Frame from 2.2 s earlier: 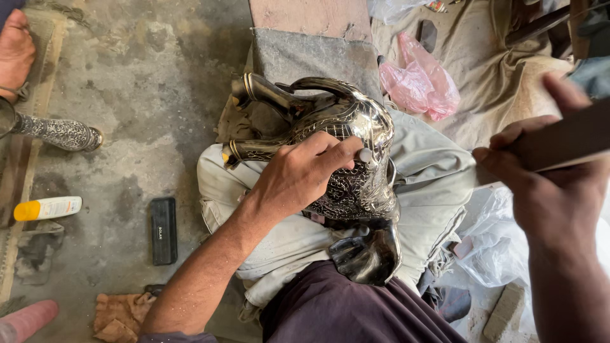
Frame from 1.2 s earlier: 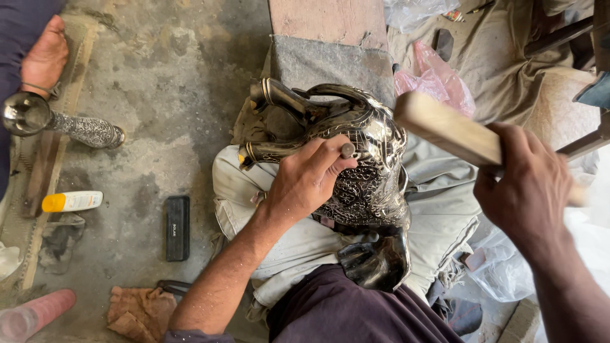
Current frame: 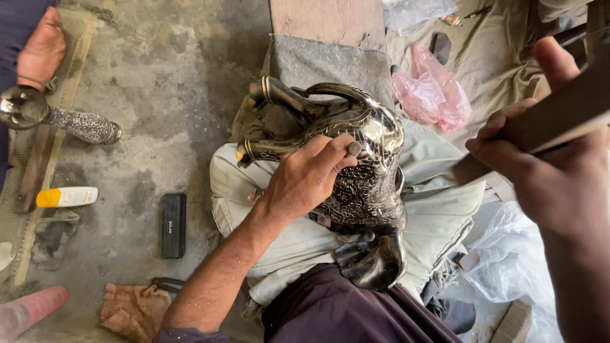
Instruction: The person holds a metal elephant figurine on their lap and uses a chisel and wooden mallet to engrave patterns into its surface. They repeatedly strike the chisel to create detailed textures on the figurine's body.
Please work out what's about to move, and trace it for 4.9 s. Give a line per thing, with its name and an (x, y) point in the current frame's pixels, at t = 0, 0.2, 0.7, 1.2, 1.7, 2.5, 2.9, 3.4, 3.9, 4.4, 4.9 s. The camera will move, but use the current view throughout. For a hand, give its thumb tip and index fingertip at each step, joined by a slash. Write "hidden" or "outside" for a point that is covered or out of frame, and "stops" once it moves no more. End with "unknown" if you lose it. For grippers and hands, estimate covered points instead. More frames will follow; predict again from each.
engraved metal elephant figurine: (358, 171) (359, 173) (359, 172) (361, 176) (364, 179) (365, 183) (364, 177) (363, 174) (363, 177) (363, 189) (354, 171)
small metal chisel: (353, 150) (355, 152) (357, 153) (359, 157) (361, 158) (361, 163) (347, 155) (342, 155) (343, 159) (290, 192) (248, 218)
flat wooden mallet stick: (553, 122) (567, 121) (557, 126) (512, 144) (496, 156) (494, 167) (481, 166) (563, 122) (575, 113) (469, 184) (452, 232)
left hand: (353, 163)/(354, 140) (354, 164)/(357, 137) (351, 164)/(355, 141) (353, 167)/(357, 144) (353, 169)/(361, 147) (352, 164)/(370, 149) (349, 159)/(352, 141) (349, 165)/(343, 145) (349, 168)/(345, 150) (335, 170)/(352, 162) (257, 216)/(248, 206)
right hand: (485, 142)/(547, 53) (484, 148)/(531, 64) (484, 144)/(542, 65) (478, 143)/(493, 106) (494, 135)/(501, 101) (502, 141)/(493, 111) (490, 180)/(490, 147) (487, 138)/(511, 113) (480, 136)/(496, 131) (481, 172)/(473, 161) (432, 232)/(444, 231)

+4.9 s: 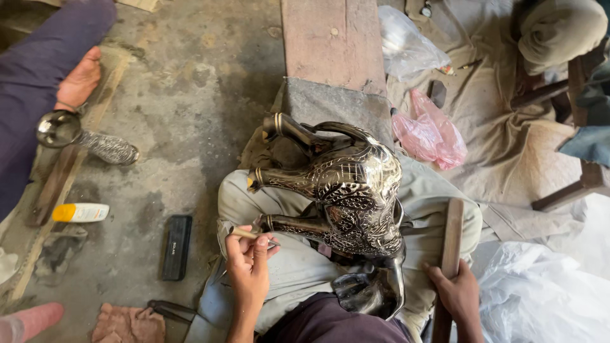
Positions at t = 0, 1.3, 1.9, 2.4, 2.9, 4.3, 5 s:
engraved metal elephant figurine: (355, 198) (359, 211) stops
small metal chisel: (253, 237) (346, 140) (341, 139) (341, 138) (345, 143) (352, 143) (351, 147)
flat wooden mallet stick: (449, 267) (482, 88) (389, 63) (398, 101) (399, 108) (416, 66) (407, 117)
left hand: (262, 236)/(254, 226) (361, 149)/(352, 141) (358, 146)/(347, 150) (358, 144)/(350, 140) (360, 146)/(354, 138) (366, 151)/(352, 152) (365, 153)/(359, 144)
right hand: (430, 266)/(442, 266) (460, 153)/(486, 96) (444, 89)/(426, 77) (433, 94)/(423, 90) (438, 101)/(424, 94) (439, 122)/(434, 102) (437, 111)/(428, 96)

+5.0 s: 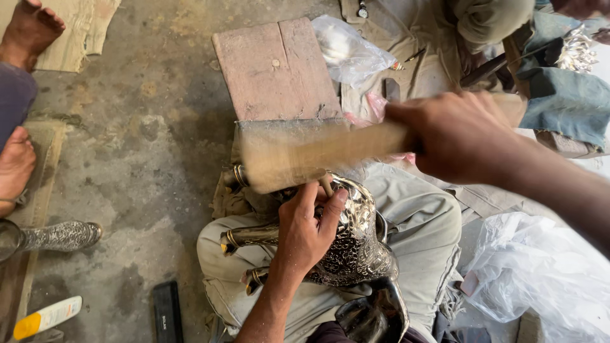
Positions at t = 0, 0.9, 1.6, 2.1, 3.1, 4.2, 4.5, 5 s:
small metal chisel: (327, 187) (324, 186) (331, 193) (333, 194) (336, 196) (336, 200) (333, 197) (226, 276)
flat wooden mallet stick: (376, 141) (345, 121) (400, 111) (393, 151) (423, 97) (399, 110) (395, 109) (468, 190)
left hand: (343, 191)/(334, 180) (342, 192)/(332, 179) (348, 199)/(335, 190) (350, 197)/(338, 195) (352, 204)/(340, 191) (350, 208)/(340, 195) (349, 203)/(339, 188) (246, 269)/(223, 264)
right hand: (404, 130)/(393, 117) (394, 130)/(385, 122) (415, 166)/(430, 120) (422, 152)/(413, 134) (408, 161)/(412, 141) (429, 149)/(423, 135) (429, 135)/(424, 122) (455, 227)/(474, 216)

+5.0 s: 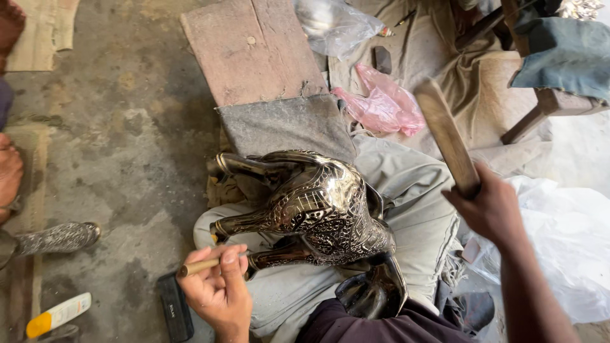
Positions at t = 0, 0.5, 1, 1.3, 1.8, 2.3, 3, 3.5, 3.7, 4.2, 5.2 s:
engraved metal elephant figurine: (326, 212) (326, 212) (326, 212) (326, 212) (326, 212) (324, 200) (336, 203) (338, 204) (334, 204) stops
small metal chisel: (212, 263) (253, 282) (263, 301) (268, 306) (275, 251) (270, 190) (294, 144) (288, 142) stops
flat wooden mallet stick: (456, 152) (415, 227) (404, 231) (432, 203) (416, 206) (460, 151) (373, 75) (324, 63) (324, 54) (314, 66) (349, 77)
left hand: (231, 253)/(208, 251) (271, 279)/(254, 271) (282, 295)/(263, 286) (285, 305)/(269, 296) (290, 252)/(275, 241) (290, 191)/(269, 173) (313, 139)/(299, 143) (309, 141)/(292, 138) (306, 142)/(289, 135) stops
right hand: (444, 191)/(464, 179) (407, 256)/(406, 255) (388, 256)/(393, 243) (417, 221)/(419, 225) (415, 240)/(417, 229) (430, 200)/(442, 191) (414, 106)/(412, 67) (379, 58)/(372, 49) (385, 68)/(370, 54) (376, 55)/(360, 43) (373, 48)/(367, 56)

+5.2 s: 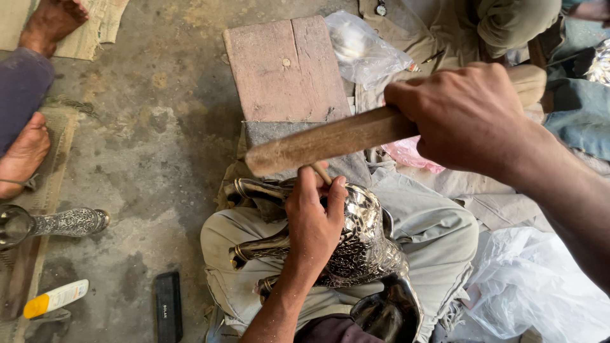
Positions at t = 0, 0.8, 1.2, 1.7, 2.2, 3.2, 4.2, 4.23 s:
engraved metal elephant figurine: (356, 238) (359, 236) (360, 238) (359, 239) (359, 237) (363, 241) (373, 244) (374, 245)
small metal chisel: (323, 175) (321, 171) (320, 172) (322, 172) (320, 170) (314, 168) (387, 178) (388, 178)
flat wooden mallet stick: (391, 124) (344, 74) (357, 114) (352, 103) (349, 111) (424, 150) (459, 194) (449, 201)
left hand: (343, 178)/(330, 167) (340, 176)/(327, 166) (341, 176)/(326, 167) (341, 178)/(327, 167) (339, 176)/(326, 164) (333, 175)/(318, 160) (382, 190)/(391, 170) (382, 190)/(392, 169)
right hand: (418, 103)/(410, 108) (411, 110)/(396, 94) (391, 104)/(382, 96) (407, 97)/(391, 86) (412, 118)/(400, 112) (449, 175)/(452, 154) (447, 216)/(460, 197) (449, 214)/(462, 196)

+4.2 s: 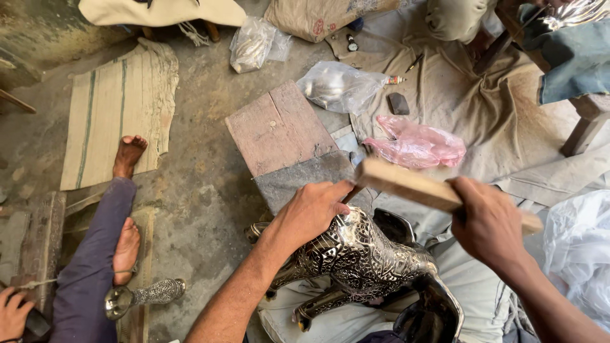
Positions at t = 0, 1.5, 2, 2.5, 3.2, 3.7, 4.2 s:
flat wooden mallet stick: (443, 195) (477, 173) (445, 195) (448, 217) (477, 187) (443, 212) (455, 211)
left hand: (349, 206)/(351, 184) (344, 205)/(350, 185) (340, 206)/(358, 185) (353, 208)/(355, 186) (345, 211)/(358, 192) (341, 209)/(359, 195) (349, 203)/(350, 179)
right hand: (448, 209)/(456, 186) (446, 214)/(455, 188) (461, 215)/(459, 188) (456, 222)/(448, 207) (434, 225)/(442, 214) (451, 232)/(450, 202) (454, 234)/(463, 215)

